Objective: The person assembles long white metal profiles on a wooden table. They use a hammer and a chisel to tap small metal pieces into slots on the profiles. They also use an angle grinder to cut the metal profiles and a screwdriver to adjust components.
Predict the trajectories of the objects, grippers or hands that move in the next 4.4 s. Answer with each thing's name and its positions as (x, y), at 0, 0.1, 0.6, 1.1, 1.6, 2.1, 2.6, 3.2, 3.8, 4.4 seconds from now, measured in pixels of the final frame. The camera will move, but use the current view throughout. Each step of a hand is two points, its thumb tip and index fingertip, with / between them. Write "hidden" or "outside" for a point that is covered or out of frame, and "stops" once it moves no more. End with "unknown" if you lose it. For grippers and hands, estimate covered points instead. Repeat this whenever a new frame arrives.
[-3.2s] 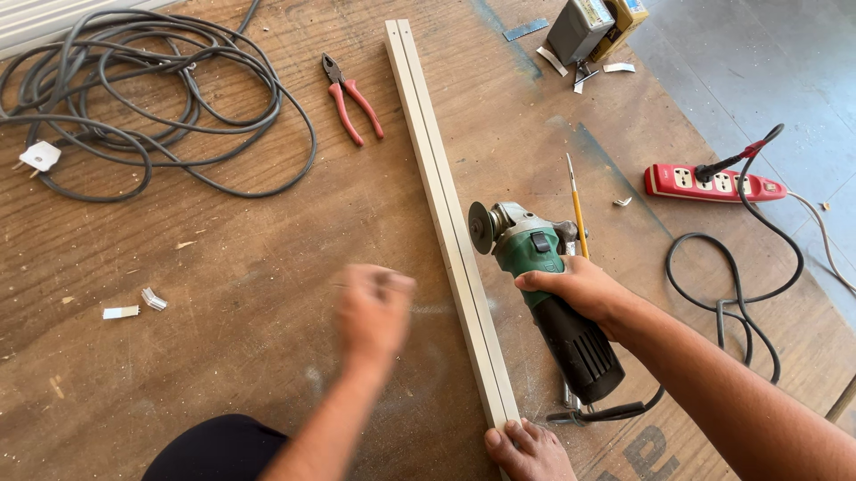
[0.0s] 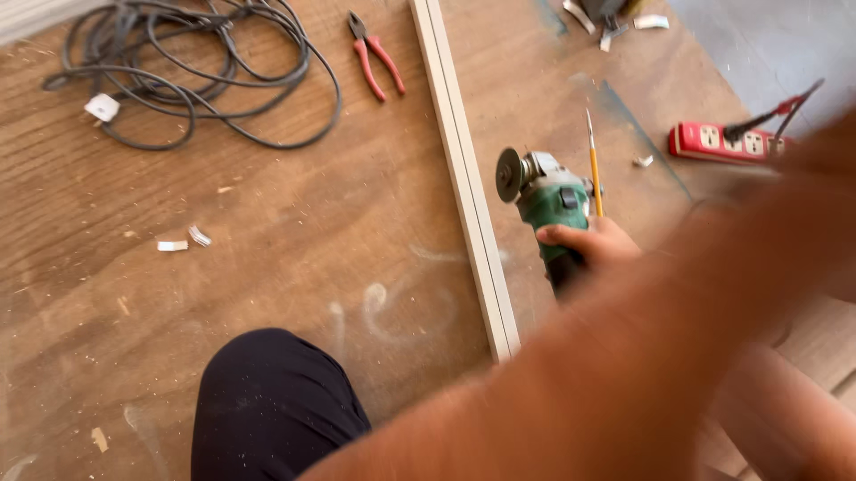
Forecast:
green and black angle grinder: (559, 224) (582, 272) (570, 239) (568, 228) (559, 218) (555, 212) stops
left hand: outside (638, 295)/(616, 160) (418, 211)/(417, 210) (560, 234)/(555, 221) (571, 229)/(556, 208) (568, 222)/(553, 207) stops
right hand: (543, 233)/(550, 244) (545, 228)/(552, 238) (546, 220)/(551, 230) (544, 208)/(550, 217) (534, 202)/(542, 209) (530, 199)/(538, 209) stops

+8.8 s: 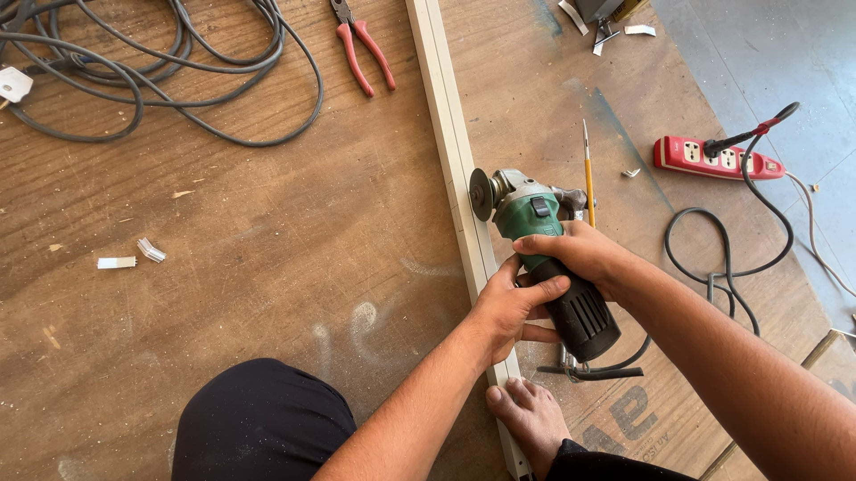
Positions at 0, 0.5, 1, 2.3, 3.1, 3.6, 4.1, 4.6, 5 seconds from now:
right hand: (521, 245)/(533, 254) (520, 248)/(530, 257) (538, 235)/(542, 245) (518, 239)/(528, 248) (517, 239)/(527, 248) (517, 242)/(527, 250) (515, 245)/(528, 254) (529, 240)/(536, 249) (518, 243)/(525, 253)

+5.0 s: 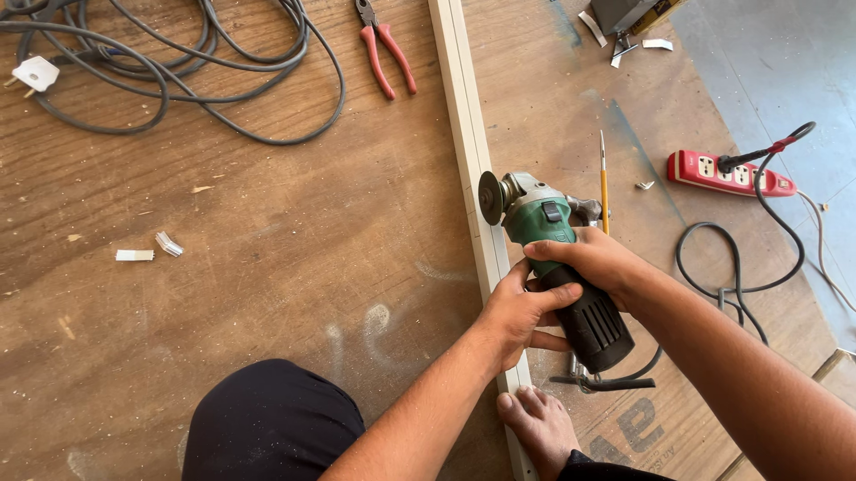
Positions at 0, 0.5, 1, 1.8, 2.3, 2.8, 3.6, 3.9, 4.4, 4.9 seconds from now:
green and black angle grinder: (559, 270) (556, 269) (556, 268) (552, 264) (553, 266) (552, 271) (652, 304) (677, 304) (681, 308) (633, 285)
long white metal profile: (476, 206) (476, 206) (476, 206) (476, 206) (476, 206) (476, 206) (465, 193) (468, 171) (441, 134) (442, 144)
long white metal profile: (487, 206) (487, 206) (487, 206) (487, 206) (487, 206) (487, 206) (477, 191) (480, 178) (448, 145) (447, 155)
left hand: (574, 286)/(557, 260) (574, 286)/(556, 261) (573, 283)/(555, 260) (569, 280)/(551, 256) (569, 282)/(549, 260) (569, 288)/(550, 264) (489, 288)/(448, 249) (446, 272)/(425, 222) (381, 228)/(378, 168) (362, 188)/(379, 154)
right hand: (533, 249)/(538, 259) (529, 249)/(536, 259) (529, 247)/(536, 259) (525, 242)/(533, 253) (526, 247)/(535, 257) (524, 251)/(536, 264) (643, 285)/(626, 294) (670, 283)/(647, 287) (672, 289)/(648, 296) (622, 265)/(611, 271)

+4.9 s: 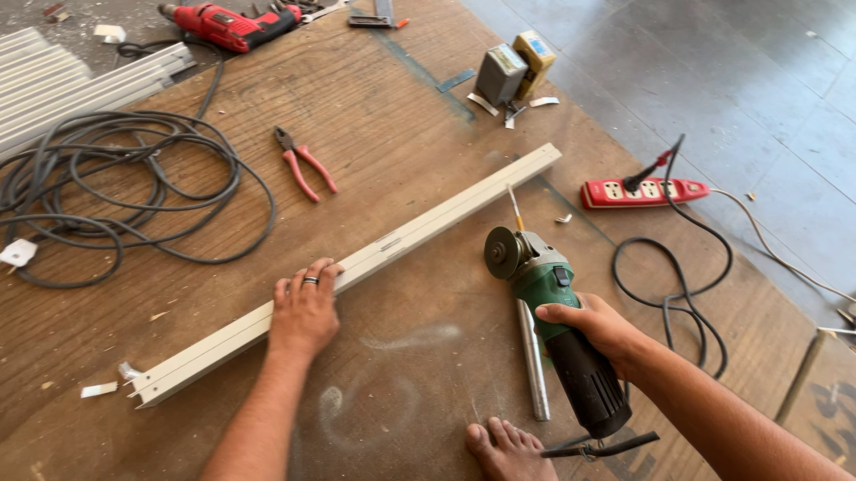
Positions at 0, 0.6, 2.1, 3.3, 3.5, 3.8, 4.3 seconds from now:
green and black angle grinder: (560, 326) (553, 317) (500, 276) (509, 280) (502, 283) (484, 292) (480, 292)
long white metal profile: (393, 250) (398, 252) (412, 261) (415, 258) (412, 260) (408, 266) (408, 266)
left hand: (326, 293)/(335, 263) (329, 306)/(312, 288) (366, 314)/(348, 299) stops
right hand: (541, 311)/(544, 318) (530, 308)/(537, 310) (474, 278)/(493, 270) (483, 277)/(497, 276) (473, 282)/(492, 282) (453, 293)/(473, 286) (451, 293)/(477, 286)

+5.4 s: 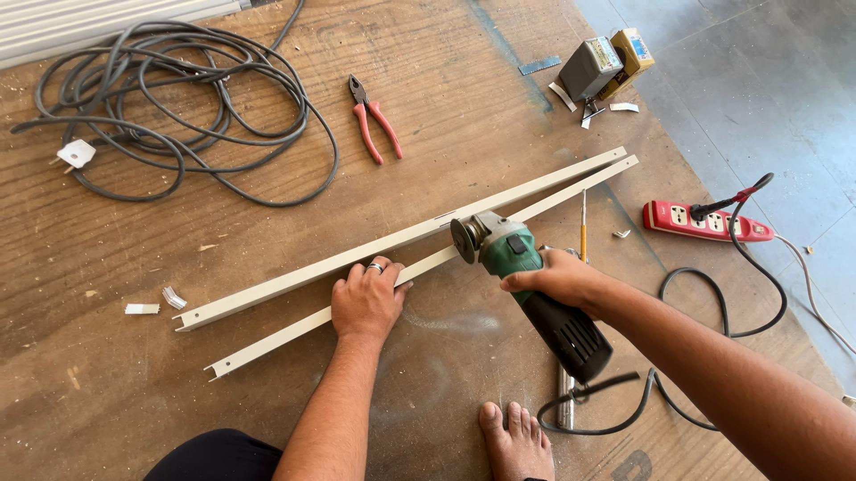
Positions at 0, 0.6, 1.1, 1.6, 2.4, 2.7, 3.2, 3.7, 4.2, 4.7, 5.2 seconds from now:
green and black angle grinder: (535, 293) (563, 270) (538, 248) (530, 248) (531, 253) (541, 254) (510, 255) (508, 257) (509, 260) (545, 297) (636, 344)
long white metal profile: (441, 220) (441, 220) (442, 217) (442, 219) (440, 218) (445, 216) (436, 219) (434, 220) (435, 222) (447, 215) (488, 211)
left hand: (407, 290)/(392, 270) (405, 253)/(379, 227) (384, 251)/(381, 233) (381, 253)/(378, 235) (382, 252)/(378, 234) (385, 253)/(379, 235) (385, 252)/(379, 234) (381, 254)/(377, 235) (383, 254)/(379, 236) (383, 252)/(376, 235) (570, 343)/(549, 333)
right hand: (508, 288)/(527, 284) (540, 262)/(558, 260) (511, 240)/(524, 245) (507, 242)/(524, 244) (504, 247)/(522, 247) (512, 244)/(521, 246) (482, 248)/(499, 255) (481, 250)/(499, 254) (483, 255)/(500, 256) (553, 245)/(527, 284) (659, 319)/(609, 322)

